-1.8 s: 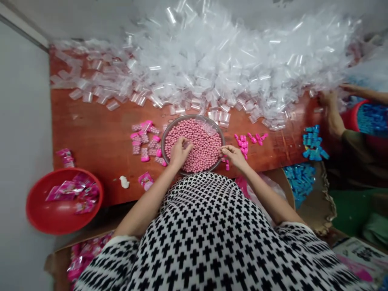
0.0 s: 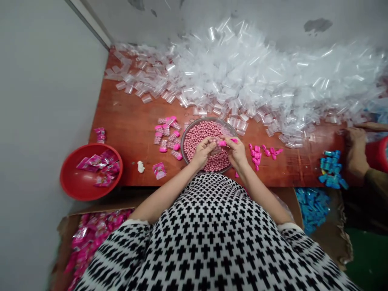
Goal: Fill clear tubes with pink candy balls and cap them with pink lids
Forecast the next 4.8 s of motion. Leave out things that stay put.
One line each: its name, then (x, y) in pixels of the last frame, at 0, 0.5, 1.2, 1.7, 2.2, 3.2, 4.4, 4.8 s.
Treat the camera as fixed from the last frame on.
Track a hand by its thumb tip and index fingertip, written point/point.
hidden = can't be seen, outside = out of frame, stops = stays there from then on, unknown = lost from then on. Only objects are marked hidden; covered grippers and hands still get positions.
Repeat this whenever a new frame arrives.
clear plastic tube: (215, 142) (216, 139) (215, 143) (214, 145) (215, 145) (220, 150) (207, 142) hidden
pink lid: (222, 143) (219, 148) (236, 148) (218, 176) (221, 182) (225, 148) (211, 137) hidden
left hand: (217, 143)/(217, 139) (216, 138)/(215, 134) (214, 147)/(216, 146) (217, 147)/(219, 143) (216, 147)/(219, 141) (224, 153)/(227, 149) (205, 141)/(209, 136) (192, 136)/(192, 130)
right hand: (226, 137)/(228, 139) (225, 146)/(220, 141) (238, 152)/(239, 149) (219, 183)/(214, 179) (223, 186)/(215, 183) (224, 154)/(220, 147) (231, 134)/(223, 136) (242, 134)/(242, 131)

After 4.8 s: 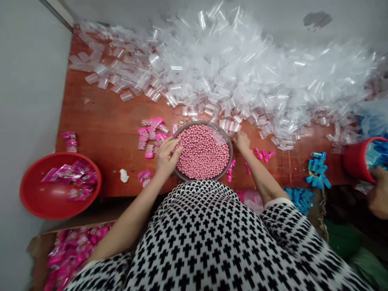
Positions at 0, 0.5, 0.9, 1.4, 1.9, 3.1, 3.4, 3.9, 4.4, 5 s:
clear plastic tube: hidden (238, 131) (226, 153) (220, 155) (215, 156) (209, 158) (210, 161) (213, 167) (214, 168) (208, 162)
pink lid: hidden hidden hidden hidden (237, 166) (210, 154) (212, 156) (216, 165) (217, 166) (211, 156)
left hand: (181, 148)/(181, 140) (223, 152)/(225, 144) (223, 161)/(226, 156) (207, 157)/(208, 158) (213, 158)/(213, 153) (214, 164)/(218, 157) (215, 166)/(218, 164) (219, 173)/(216, 173) (218, 173)/(216, 174) (213, 163)/(213, 161)
right hand: (235, 139)/(236, 135) (239, 140)/(238, 136) (230, 162)/(228, 154) (228, 180)/(233, 174) (234, 174)/(237, 175) (217, 163)/(213, 155) (218, 165)/(216, 161) (221, 173)/(220, 172) (219, 172)/(210, 159) (207, 168)/(210, 149)

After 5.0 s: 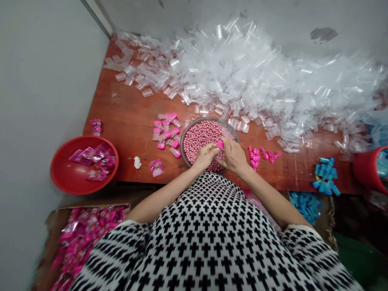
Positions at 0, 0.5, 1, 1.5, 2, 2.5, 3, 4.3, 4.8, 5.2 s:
clear plastic tube: (217, 149) (216, 148) (216, 149) (194, 135) (200, 138) hidden hidden hidden hidden hidden
pink lid: (220, 145) (219, 143) (218, 145) (195, 129) (202, 133) hidden hidden hidden hidden hidden
clear plastic tube: hidden hidden hidden hidden hidden (227, 120) (212, 146) (217, 148) (215, 149) (219, 151)
pink lid: hidden hidden hidden hidden hidden hidden hidden (231, 170) (226, 156) (223, 145)
left hand: (222, 150)/(222, 149) (220, 147)/(219, 147) (220, 148)/(219, 151) (198, 134)/(197, 133) (200, 136)/(201, 135) (201, 136)/(201, 131) (208, 143)/(208, 140) (219, 146)/(221, 142) (216, 151)/(218, 145) (221, 155)/(223, 150)
right hand: (216, 156)/(219, 138) (215, 154)/(219, 137) (215, 154)/(218, 142) (219, 144)/(223, 130) (203, 147)/(207, 127) (219, 128)/(222, 124) (217, 150)/(215, 144) (234, 172)/(230, 172) unknown

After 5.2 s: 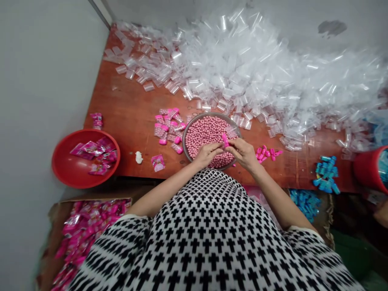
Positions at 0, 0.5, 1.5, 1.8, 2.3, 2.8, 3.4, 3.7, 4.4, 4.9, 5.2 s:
clear plastic tube: hidden hidden hidden hidden hidden (249, 127) (220, 143) (221, 143) (223, 144) (228, 146) (230, 145)
pink lid: hidden hidden hidden hidden hidden hidden hidden hidden (243, 155) (249, 145) (238, 148)
left hand: (223, 151)/(226, 146) (228, 153)/(225, 156) (224, 146)/(223, 148) (217, 140)/(216, 139) (202, 135)/(201, 130) (224, 142)/(224, 138) (221, 141)/(222, 138) (211, 144)/(211, 146) (224, 146)/(224, 142) (230, 148)/(230, 143) (233, 149)/(233, 144)
right hand: (227, 148)/(224, 144) (228, 152)/(227, 150) (219, 152)/(223, 138) (220, 149)/(227, 131) (248, 139)/(251, 137) (248, 129)/(249, 130) (235, 152)/(236, 147) (254, 154)/(253, 153) (244, 157)/(245, 157) (253, 150)/(253, 149) (241, 153)/(240, 150)

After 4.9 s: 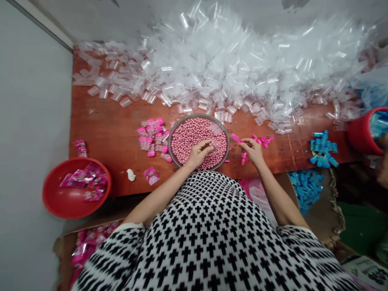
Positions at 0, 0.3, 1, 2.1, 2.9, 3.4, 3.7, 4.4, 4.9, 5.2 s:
clear plastic tube: (212, 145) (213, 144) (214, 145) (212, 148) (177, 137) hidden hidden hidden hidden hidden
pink lid: (236, 138) (222, 145) (218, 142) (217, 147) (179, 132) hidden hidden hidden hidden hidden
clear plastic tube: hidden hidden hidden hidden hidden (210, 121) (206, 140) (211, 139) (209, 144) (214, 145)
pink lid: hidden hidden hidden hidden hidden hidden hidden hidden (236, 147) (222, 144)
left hand: (214, 147)/(215, 141) (215, 148)/(217, 142) (215, 147)/(218, 141) (213, 150)/(217, 144) (176, 138)/(178, 133) (198, 135)/(198, 126) (203, 143)/(204, 139) (212, 142)/(212, 138) (213, 147)/(213, 142) (216, 147)/(217, 141)
right hand: (240, 143)/(240, 142) (226, 150)/(225, 147) (221, 147)/(218, 137) (224, 148)/(221, 140) (205, 133)/(206, 127) (208, 124)/(206, 122) (213, 140)/(211, 135) (223, 161)/(222, 158) (236, 151)/(234, 150) (224, 150)/(222, 142)

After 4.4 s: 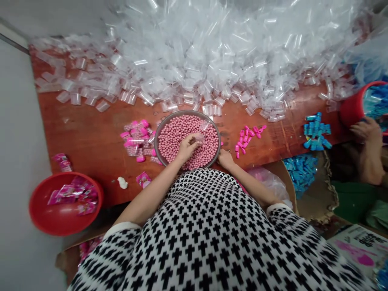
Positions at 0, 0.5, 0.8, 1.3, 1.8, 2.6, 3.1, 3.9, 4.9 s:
clear plastic tube: (199, 137) (196, 144) (201, 145) (199, 142) (195, 141) (188, 140) (192, 147) (193, 143) (196, 148)
pink lid: hidden (227, 143) (210, 143) (211, 139) (215, 138) (209, 136) (195, 144) (196, 139) (199, 144)
left hand: (201, 141)/(200, 137) (200, 147)/(201, 141) (203, 147)/(205, 140) (201, 146)/(199, 144) (186, 143)/(188, 142) (191, 143)/(191, 138) (195, 150)/(199, 143) (193, 143)/(197, 136) (195, 147)/(200, 141)
right hand: (216, 157)/(215, 154) (227, 147)/(225, 146) (212, 149)/(210, 140) (204, 145)/(208, 143) (212, 143)/(211, 142) (207, 141)/(204, 134) (195, 149)/(193, 142) (199, 144)/(196, 138) (197, 137)/(193, 143)

